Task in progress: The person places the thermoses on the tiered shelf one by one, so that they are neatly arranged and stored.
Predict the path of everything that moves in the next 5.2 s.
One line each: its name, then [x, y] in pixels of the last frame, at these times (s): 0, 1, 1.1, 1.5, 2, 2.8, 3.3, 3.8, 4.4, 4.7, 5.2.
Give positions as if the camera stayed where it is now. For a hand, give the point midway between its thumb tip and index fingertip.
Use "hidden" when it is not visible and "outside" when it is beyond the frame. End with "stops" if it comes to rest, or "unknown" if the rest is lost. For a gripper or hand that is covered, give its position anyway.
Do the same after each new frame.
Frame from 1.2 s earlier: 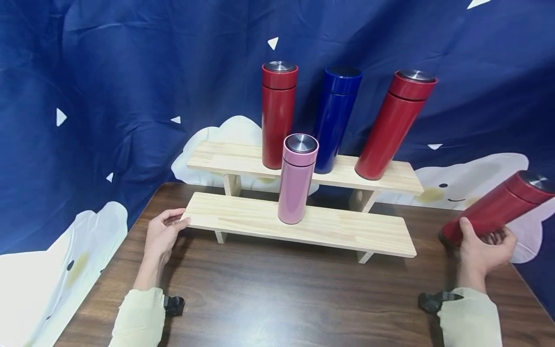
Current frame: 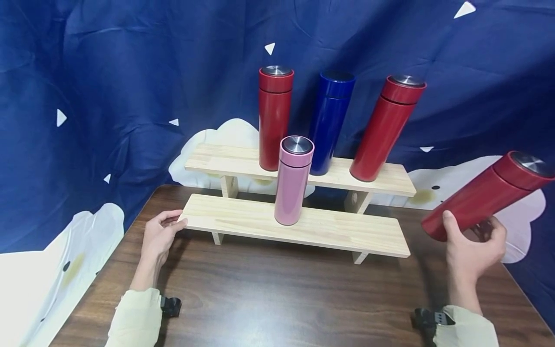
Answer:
red thermos with steel lid: [484, 196] [452, 191] [451, 190] [438, 189] [423, 189] [399, 188] [387, 186] [381, 185] [373, 184] [369, 185] [358, 185]
right hand: [470, 211] [444, 206] [442, 206] [429, 206] [416, 207] [395, 204] [386, 201] [379, 200] [372, 199] [369, 199] [360, 198]

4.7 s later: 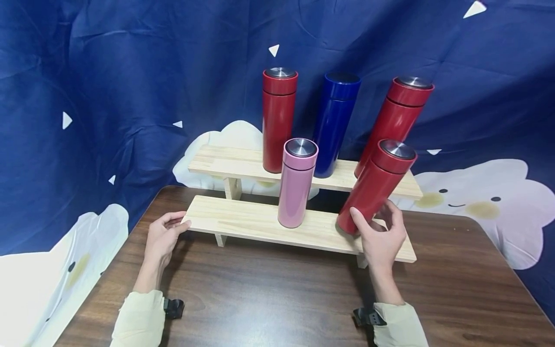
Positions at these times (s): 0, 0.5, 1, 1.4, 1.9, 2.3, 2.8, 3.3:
red thermos with steel lid: [374, 188] [363, 188] [356, 187] [352, 189] [350, 190] [350, 190] [350, 190] hidden
right hand: [374, 202] [365, 202] [359, 201] [355, 203] stops

